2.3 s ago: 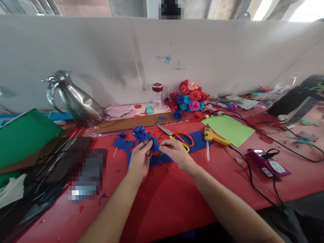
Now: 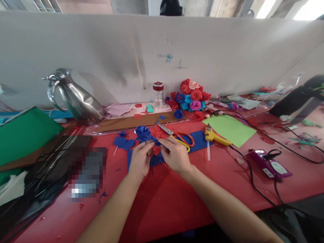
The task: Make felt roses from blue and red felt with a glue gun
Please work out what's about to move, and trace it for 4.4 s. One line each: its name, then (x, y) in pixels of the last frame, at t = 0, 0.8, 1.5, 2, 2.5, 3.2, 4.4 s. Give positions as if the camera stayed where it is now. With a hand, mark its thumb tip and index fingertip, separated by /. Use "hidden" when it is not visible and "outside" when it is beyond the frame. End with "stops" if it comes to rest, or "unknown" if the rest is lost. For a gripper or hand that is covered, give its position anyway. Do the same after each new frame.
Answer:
blue felt rose on a stick: (143, 133) (145, 132) (147, 133) (140, 133) (161, 145) (166, 149) (174, 148)
blue felt petal: (156, 142) (162, 141) (160, 141) (161, 139) (179, 171) (178, 174) (177, 177)
yellow hot glue gun: (215, 137) (215, 137) (215, 137) (215, 137) (211, 135) (212, 174) (206, 180)
left hand: (156, 143)/(153, 144) (159, 146)/(155, 145) (160, 147)/(157, 146) (159, 144)/(155, 144) (176, 168)/(170, 165) (177, 169)/(175, 169) (175, 174)/(176, 173)
right hand: (163, 146)/(155, 140) (164, 138)/(164, 141) (163, 140)/(163, 135) (171, 135)/(172, 134) (216, 142)/(213, 135) (209, 187)/(207, 181) (203, 192)/(208, 194)

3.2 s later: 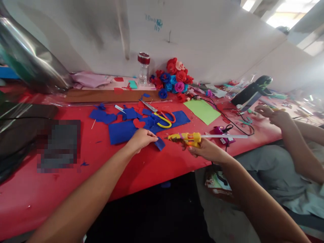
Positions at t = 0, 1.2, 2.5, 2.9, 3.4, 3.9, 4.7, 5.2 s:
blue felt rose on a stick: (150, 123) (158, 122) (158, 123) (158, 122) (149, 117) (113, 106) (116, 107) (133, 104)
blue felt petal: (160, 144) (159, 146) (159, 146) (160, 146) (159, 139) (143, 113) (148, 111) (175, 99)
yellow hot glue gun: (188, 138) (183, 144) hidden (181, 150) (190, 127) (184, 112) (192, 116) (192, 116)
left hand: (159, 140)/(158, 140) (158, 144)/(158, 143) (156, 145)/(158, 143) (156, 145)/(158, 143) (157, 137)/(156, 136) (141, 115)/(136, 116) (136, 111)/(134, 115) (133, 112)/(134, 117)
right hand: (185, 149)/(183, 146) (180, 153)/(183, 156) unknown

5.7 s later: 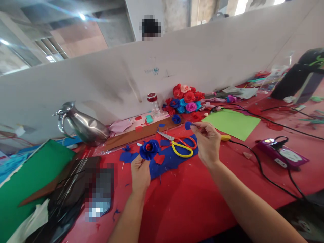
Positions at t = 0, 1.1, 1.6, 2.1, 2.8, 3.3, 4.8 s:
blue felt rose on a stick: (149, 149) (143, 148) (138, 146) (150, 144) (161, 146) (163, 148) (165, 150)
blue felt petal: hidden (184, 129) (181, 133) (169, 146) (162, 164) (164, 165) (166, 157)
left hand: (154, 153)/(153, 155) (148, 151)/(146, 150) (148, 152)/(149, 156) (158, 151)/(159, 157) (166, 159)/(165, 160) (168, 162)/(166, 160) (168, 160)/(169, 167)

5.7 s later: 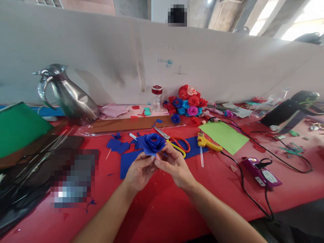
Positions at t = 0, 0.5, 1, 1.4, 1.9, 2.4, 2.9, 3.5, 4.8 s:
blue felt rose on a stick: (153, 144) (158, 141) (155, 141) (155, 143) (155, 146) (156, 145) (157, 143) (156, 141) (146, 138)
left hand: (157, 157)/(154, 158) (160, 156)/(157, 156) (155, 151)/(155, 151) (157, 153)/(157, 150) (158, 154)/(157, 154) (161, 156)/(159, 151) (160, 155)/(159, 151) (157, 151)/(155, 152) (156, 149)/(155, 150)
right hand: (156, 161)/(157, 156) (159, 153)/(159, 154) (161, 152)/(158, 154) (160, 153)/(157, 156) (160, 156)/(156, 158) (160, 156)/(156, 159) (161, 155)/(157, 157) (157, 155)/(155, 155) (157, 157)/(154, 159)

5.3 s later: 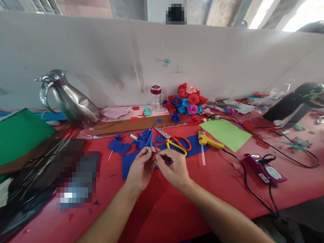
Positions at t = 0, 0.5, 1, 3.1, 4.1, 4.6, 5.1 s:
yellow hot glue gun: (209, 140) (209, 140) (209, 140) (167, 145) (163, 148) (166, 145) (163, 148)
right hand: (158, 157)/(156, 162) (159, 153)/(158, 159) (169, 145)/(167, 150) (164, 153)/(167, 150) (160, 154)/(169, 154) (161, 152)/(168, 153) (160, 155)/(169, 155)

